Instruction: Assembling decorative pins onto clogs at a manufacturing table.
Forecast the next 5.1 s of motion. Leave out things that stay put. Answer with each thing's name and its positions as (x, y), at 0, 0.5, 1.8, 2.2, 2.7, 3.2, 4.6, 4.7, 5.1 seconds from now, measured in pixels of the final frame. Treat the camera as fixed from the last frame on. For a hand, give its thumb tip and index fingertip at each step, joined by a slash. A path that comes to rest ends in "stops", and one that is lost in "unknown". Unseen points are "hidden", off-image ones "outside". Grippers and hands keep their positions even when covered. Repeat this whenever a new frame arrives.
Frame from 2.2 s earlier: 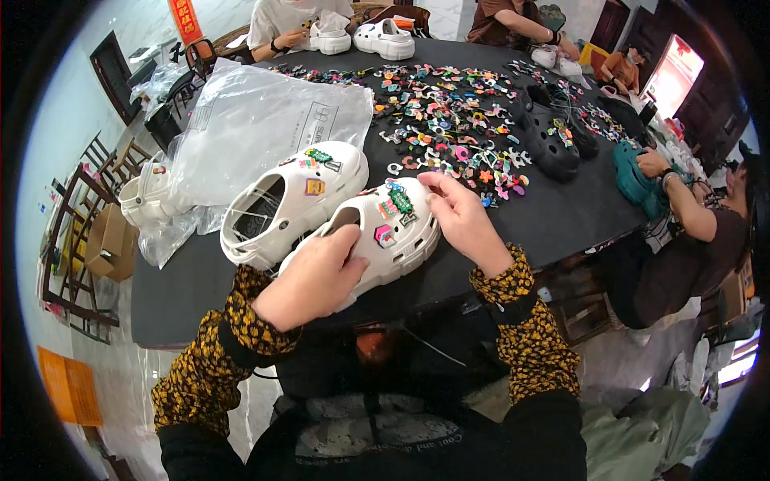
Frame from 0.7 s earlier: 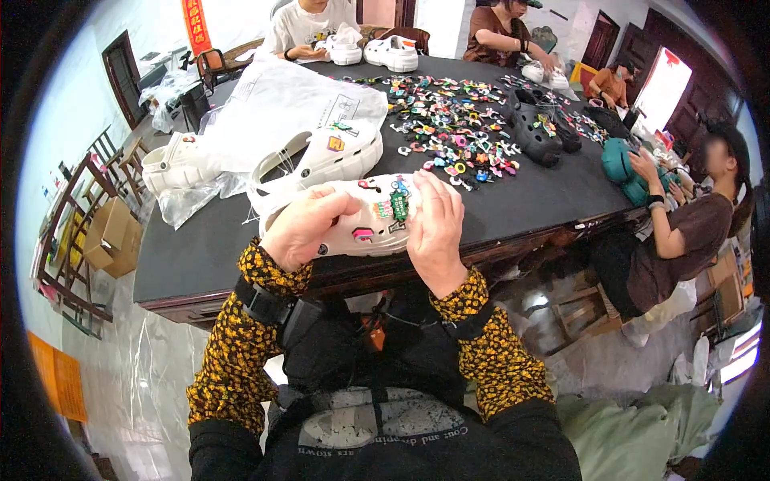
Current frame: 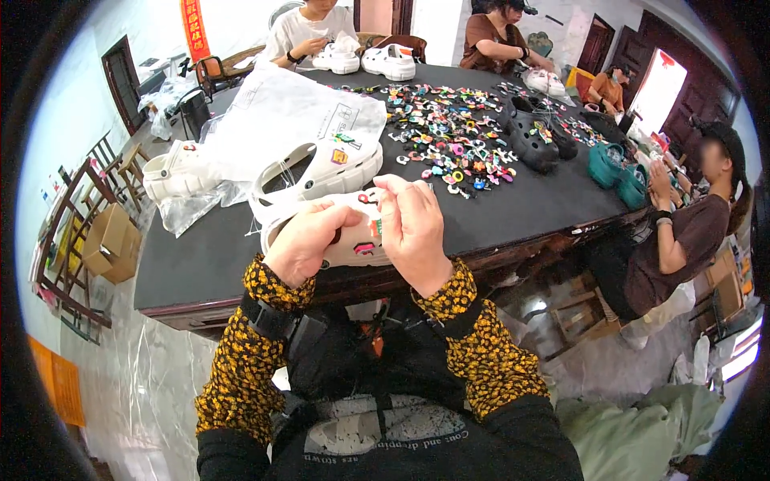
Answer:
orange and teal lettering charm: (378, 226) hidden (404, 209) (460, 170) hidden hidden hidden hidden hidden
green sign charm: (402, 212) (402, 212) (402, 212) (402, 212) (402, 212) (401, 218) (400, 227) (400, 230) (394, 218)
left hand: (355, 215)/(361, 216) (348, 217)/(356, 220) (355, 209)/(369, 210) (360, 210)/(373, 214) (358, 214)/(371, 215) (374, 224)/(383, 219) (368, 247)/(388, 219) (369, 247)/(389, 220) (367, 240)/(379, 219)
right hand: (383, 201)/(379, 186) (364, 208)/(365, 192) (403, 199)/(401, 183) (455, 158)/(457, 167) (455, 140)/(446, 137) (400, 207)/(396, 192) (409, 192)/(399, 184) (406, 195)/(398, 185) (389, 214)/(391, 198)

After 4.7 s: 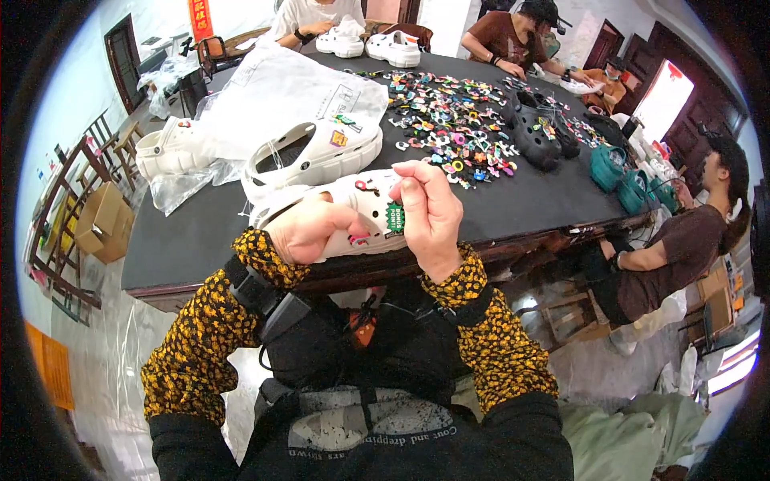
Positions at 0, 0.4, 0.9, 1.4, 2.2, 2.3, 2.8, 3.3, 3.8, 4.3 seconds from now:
green sign charm: (395, 218) (391, 206) (427, 172) (459, 143) hidden hidden hidden hidden hidden hidden
blue bicycle charm: (397, 184) (397, 184) (397, 184) (397, 184) (397, 184) (395, 183) (385, 177) (384, 182) (380, 190) (441, 135)
left hand: (363, 233)/(385, 206) (361, 226)/(375, 204) (346, 227)/(354, 217) (365, 227)/(376, 214) (362, 233)/(378, 215) (362, 234)/(377, 216) (361, 234)/(376, 217) (359, 240)/(379, 213) (361, 236)/(379, 214) (363, 228)/(373, 219)
right hand: (405, 180)/(397, 170) (386, 199)/(389, 183) (358, 190)/(370, 186) (451, 141)/(445, 145) (413, 139)/(404, 139) (390, 160)/(387, 154) (373, 173)/(376, 164) (374, 185)/(376, 165) (377, 199)/(374, 175) (445, 133)/(439, 137)

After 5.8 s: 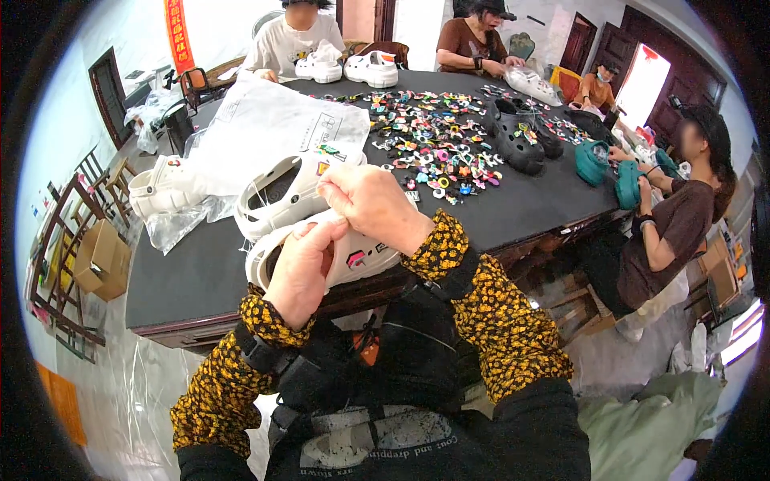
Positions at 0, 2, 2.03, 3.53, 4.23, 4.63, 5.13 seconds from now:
pink hexagonal charm: (356, 259) (356, 259) (356, 259) (351, 237) (351, 246) (351, 253) (377, 240)
right hand: (322, 189)/(328, 187) (342, 170)/(336, 179) (341, 170)/(335, 179) (357, 251)/(357, 225) (351, 255)/(354, 231) (357, 252)/(356, 242) (377, 238)/(384, 229)

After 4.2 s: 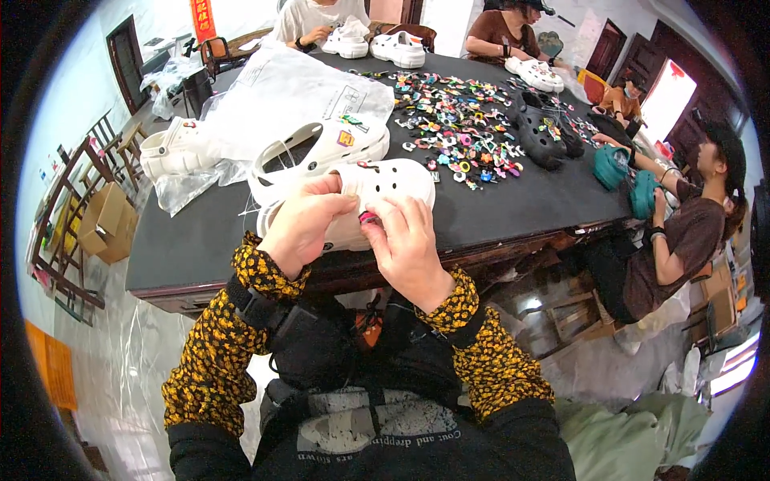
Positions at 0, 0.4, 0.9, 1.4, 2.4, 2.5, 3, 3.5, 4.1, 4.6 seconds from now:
white clog with letter A charm: (349, 209) (349, 208) (351, 209) (354, 209) (357, 206) (350, 207) (345, 205) (353, 204) (362, 221) (362, 221)
white clog with sun charm: (321, 153) (321, 153) (321, 153) (321, 153) (321, 153) (321, 153) (321, 150) (346, 112) (360, 128) (349, 112)
pink hexagonal charm: (368, 219) (368, 226) (397, 215) (453, 167) hidden hidden hidden hidden hidden hidden
left hand: (354, 199)/(367, 186) (358, 197)/(369, 185) (359, 198)/(367, 183) (365, 205)/(372, 188) (352, 192)/(342, 193) (330, 160)/(321, 168) (326, 126)/(328, 150) (336, 114)/(352, 119) (367, 150)/(377, 149) (349, 138)/(368, 132)
right hand: (366, 229)/(372, 204) (373, 226)/(373, 215) (395, 213)/(404, 205) (453, 168)/(456, 159) (428, 158)/(425, 159) (420, 157)/(416, 160) (381, 182)/(381, 166) (411, 188)/(410, 167) (424, 154)/(417, 125) (424, 143)/(410, 111)

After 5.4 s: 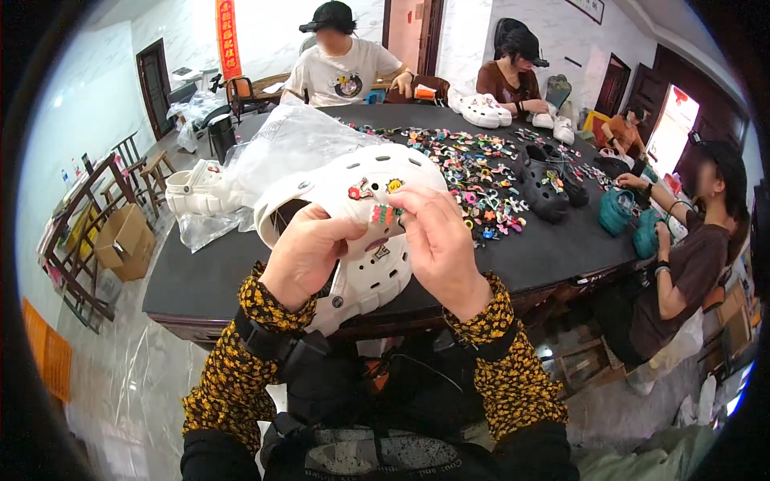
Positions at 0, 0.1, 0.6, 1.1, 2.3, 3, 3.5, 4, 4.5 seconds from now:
orange and teal lettering charm: (383, 215) (379, 216) (382, 220) (384, 227) (452, 194) hidden hidden hidden hidden
left hand: (360, 223)/(370, 204) (356, 224)/(367, 205) (354, 223)/(367, 203) (354, 223)/(368, 208) (357, 224)/(371, 208) (335, 205)/(352, 201) (338, 208)/(351, 203) (336, 213)/(352, 190) (345, 228)/(366, 199)
right hand: (408, 218)/(396, 196) (406, 218)/(394, 198) (407, 221)/(394, 201) (395, 233)/(387, 207) (451, 197)/(451, 186) (418, 210)/(411, 189) (399, 209)/(399, 186) (411, 185)/(412, 166) (405, 188)/(408, 165)

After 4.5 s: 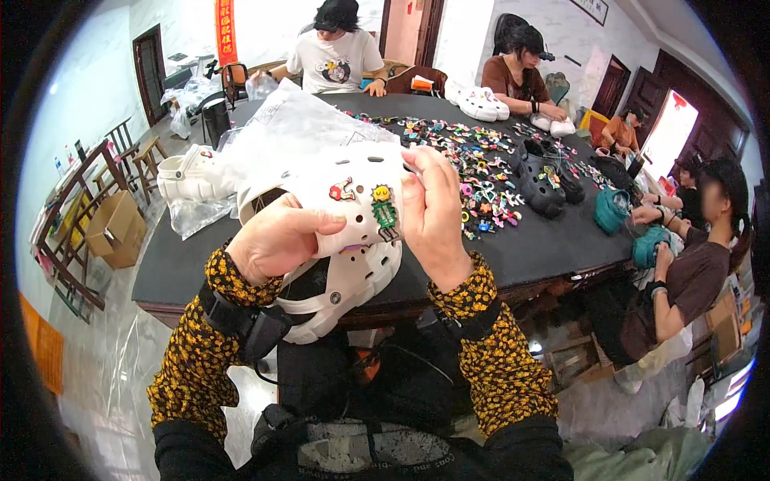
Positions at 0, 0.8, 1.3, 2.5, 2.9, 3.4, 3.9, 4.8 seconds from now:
green sign charm: (384, 214) (384, 214) (384, 214) (384, 214) (384, 214) (384, 214) (387, 225) (392, 235)
left hand: (342, 216)/(364, 187) (219, 240)/(237, 227) (294, 258)/(307, 219) (340, 197)/(363, 188) (354, 220)/(372, 189) (349, 217)/(368, 191) (345, 217)/(362, 192) (344, 214)/(360, 198)
right hand: (404, 178)/(408, 154) (411, 181)/(424, 152) (403, 183)/(422, 152) unknown

